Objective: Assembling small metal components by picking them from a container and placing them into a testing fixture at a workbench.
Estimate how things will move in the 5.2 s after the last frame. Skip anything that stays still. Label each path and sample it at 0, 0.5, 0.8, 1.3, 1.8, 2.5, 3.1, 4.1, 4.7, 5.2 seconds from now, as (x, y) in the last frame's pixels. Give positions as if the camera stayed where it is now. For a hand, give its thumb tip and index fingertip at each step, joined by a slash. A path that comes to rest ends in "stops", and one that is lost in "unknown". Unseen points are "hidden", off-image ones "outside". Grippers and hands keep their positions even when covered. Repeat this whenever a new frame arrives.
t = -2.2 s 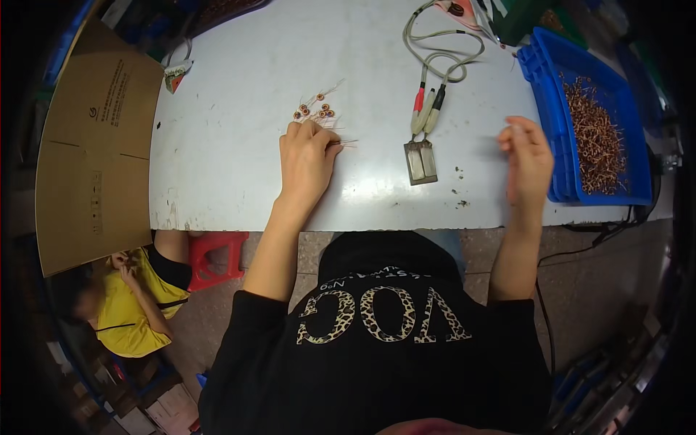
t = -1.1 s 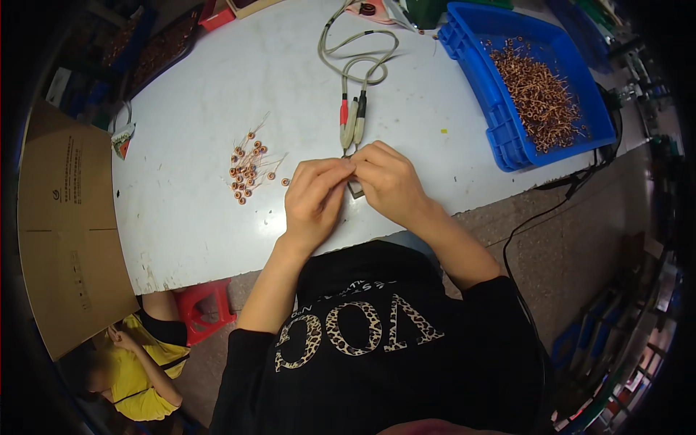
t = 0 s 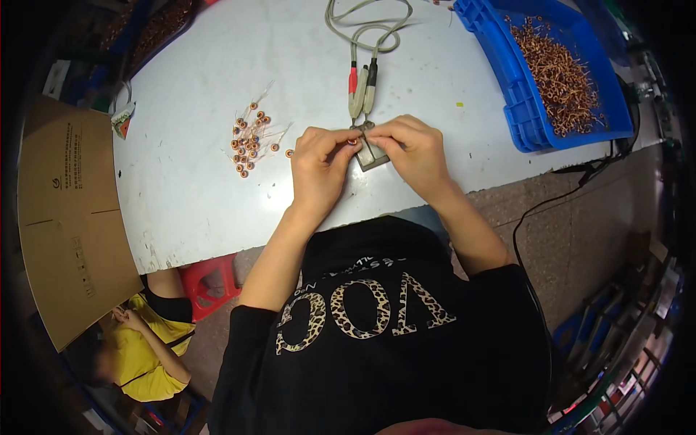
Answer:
small copper wire coil: hidden hidden hidden (305, 147) (345, 151) (357, 148) (387, 129) hidden hidden hidden
small copper wire coil: (289, 153) (289, 153) (289, 153) (289, 153) (289, 153) (289, 153) (289, 153) hidden (354, 143) (357, 152)
left hand: (357, 150)/(361, 139) (361, 153)/(362, 142) (304, 129)/(298, 119) (311, 151)/(310, 146) (349, 158)/(351, 148) (355, 155)/(357, 151) (363, 161)/(357, 144) (346, 168)/(350, 165) (355, 152)/(352, 144) (361, 155)/(358, 147)
right hand: (381, 141)/(375, 136) (379, 148)/(374, 143) (479, 84)/(475, 75) (363, 139)/(354, 131) (368, 145)/(359, 138) (383, 146)/(379, 144) (410, 136)/(401, 132) (371, 152)/(362, 144) (382, 143)/(378, 139) (387, 147)/(383, 144)

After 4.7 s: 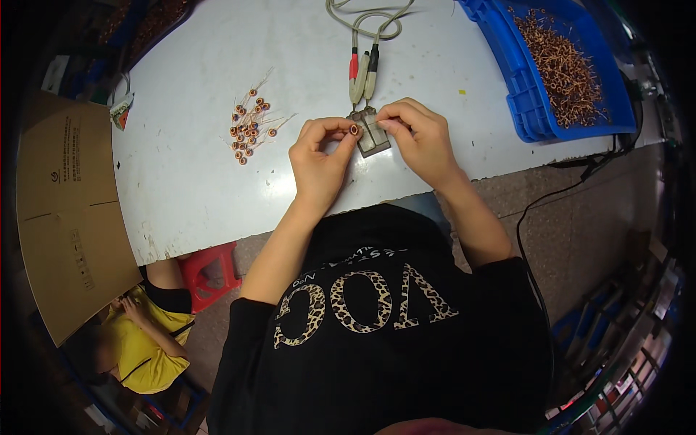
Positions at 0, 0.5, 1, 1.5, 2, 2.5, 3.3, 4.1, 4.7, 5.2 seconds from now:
small copper wire coil: (272, 133) (272, 133) (296, 133) (325, 134) (345, 135) (361, 138) (360, 135) hidden hidden hidden
left hand: (355, 139)/(352, 131) (362, 143)/(358, 135) (299, 134)/(290, 121) (330, 140)/(332, 132) (354, 144)/(350, 129) (354, 143)/(355, 134) (356, 138)/(358, 129) (266, 154)/(261, 153) (331, 156)/(331, 151) (348, 142)/(349, 137)
right hand: (383, 131)/(378, 127) (388, 135)/(384, 132) (531, 69)/(525, 53) (367, 126)/(354, 118) (367, 140)/(363, 138) (379, 136)/(374, 133) (382, 134)/(378, 130) (551, 68)/(543, 53) (352, 145)/(353, 143) (375, 133)/(367, 129)

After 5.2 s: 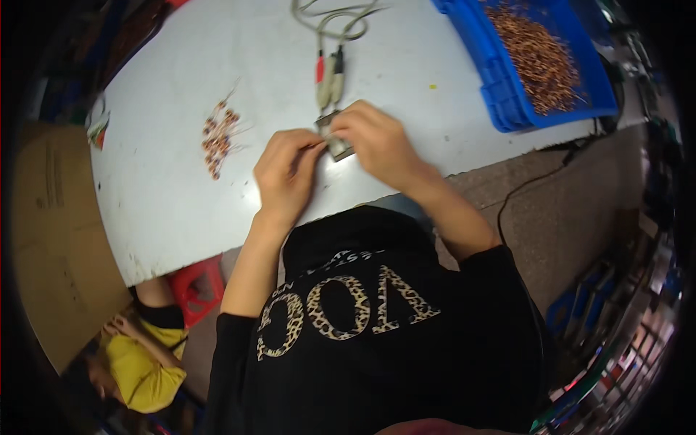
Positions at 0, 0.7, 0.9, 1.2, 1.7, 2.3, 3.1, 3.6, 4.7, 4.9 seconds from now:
small copper wire coil: hidden (213, 178) (213, 178) (213, 178) (252, 166) (308, 151) (329, 142) hidden hidden hidden
left hand: (317, 145)/(317, 140) (327, 138)/(325, 138) (332, 141)/(329, 137) (335, 151)/(328, 141) (226, 175)/(221, 174) (319, 157)/(317, 149) (328, 147)/(329, 134) (314, 147)/(311, 134) (298, 153)/(298, 140) (320, 144)/(315, 133)
right hand: (343, 133)/(334, 130) (350, 133)/(345, 131) (353, 136)/(347, 134) (361, 140)/(351, 141) (477, 58)/(466, 44) (334, 145)/(322, 138) (352, 133)/(346, 128) (384, 116)/(376, 113) (322, 147)/(319, 146) (334, 142)/(330, 140)

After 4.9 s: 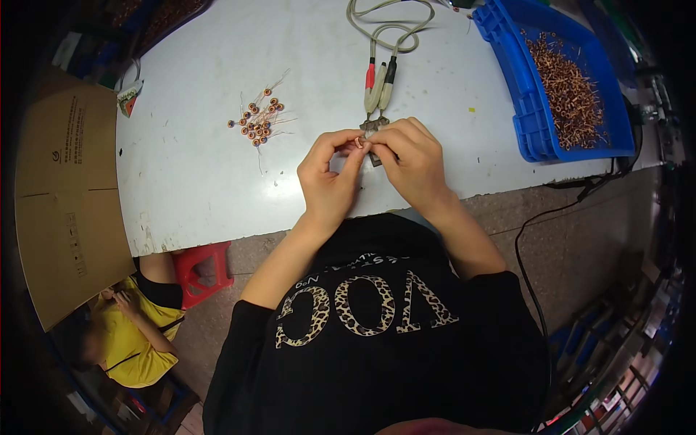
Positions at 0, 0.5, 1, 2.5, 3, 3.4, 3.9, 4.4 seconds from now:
small copper wire coil: hidden hidden hidden (358, 136) (370, 143) (374, 142) hidden hidden
left hand: (363, 147)/(361, 135) (368, 144)/(375, 131) (370, 144)/(374, 136) (357, 142)/(357, 128) (366, 146)/(369, 137) (365, 150)/(369, 135) (278, 148)/(270, 144) (362, 160)/(360, 154)
right hand: (376, 147)/(373, 144) (392, 137)/(386, 134) (393, 141)/(389, 136) (381, 143)/(377, 136) (394, 140)/(389, 134) (395, 149)/(391, 151) (502, 88)/(497, 71) (381, 144)/(371, 138)

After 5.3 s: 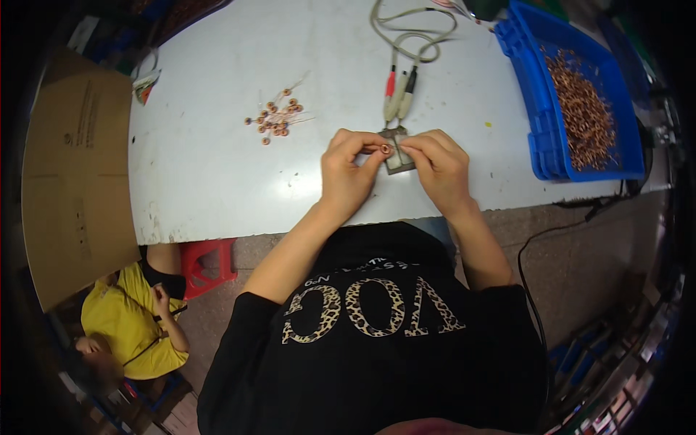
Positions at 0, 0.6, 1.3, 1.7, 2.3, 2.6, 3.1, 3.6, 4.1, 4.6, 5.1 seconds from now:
small copper wire coil: hidden hidden (261, 71) (261, 71) (256, 71) (285, 75) (333, 123) (384, 179) (382, 167) (391, 150) (385, 144)
left hand: (385, 152)/(384, 144) (392, 165)/(391, 150) (254, 161)/(205, 144) (277, 121)/(244, 94) (261, 78)/(258, 66) (285, 82)/(286, 71) (383, 151)/(375, 138) (385, 186)/(386, 173) (383, 178)/(383, 158) (389, 158)/(397, 141) (383, 155)/(393, 139)
right hand: (410, 150)/(406, 143) (480, 128)/(475, 118) (476, 118)/(467, 113) (463, 126)/(455, 120) (459, 136)/(449, 130) (427, 133)/(419, 127) (397, 155)/(391, 147) (400, 178)/(393, 172) (406, 170)/(399, 167) (408, 158)/(404, 158) (412, 148)/(407, 145)

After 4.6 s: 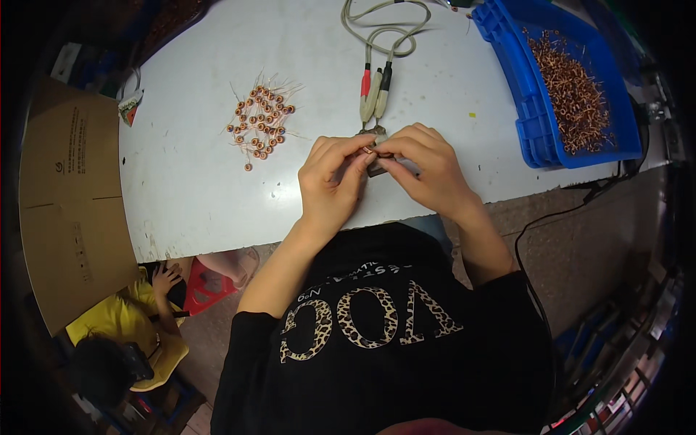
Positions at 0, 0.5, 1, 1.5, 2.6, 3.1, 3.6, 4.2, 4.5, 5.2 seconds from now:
small copper wire coil: (369, 150) (364, 145) (381, 157) hidden hidden hidden hidden hidden hidden hidden
small copper wire coil: hidden hidden hidden hidden (359, 170) (363, 151) (362, 148) (372, 150) (357, 150) (304, 163)
left hand: (368, 159)/(374, 141) (363, 155)/(371, 139) (371, 156)/(376, 140) (268, 162)/(257, 154) (356, 175)/(353, 159) (365, 158)/(361, 143) (363, 156)/(361, 143) (369, 154)/(371, 142) (363, 159)/(360, 141) (310, 173)/(302, 153)
right hand: (388, 156)/(383, 157) (393, 146)/(387, 143) (391, 151)/(385, 148) (574, 102)/(569, 85) (375, 162)/(364, 157) (381, 157)/(374, 154) (386, 152)/(380, 148) (393, 150)/(386, 145) (380, 156)/(376, 149) (324, 163)/(314, 164)

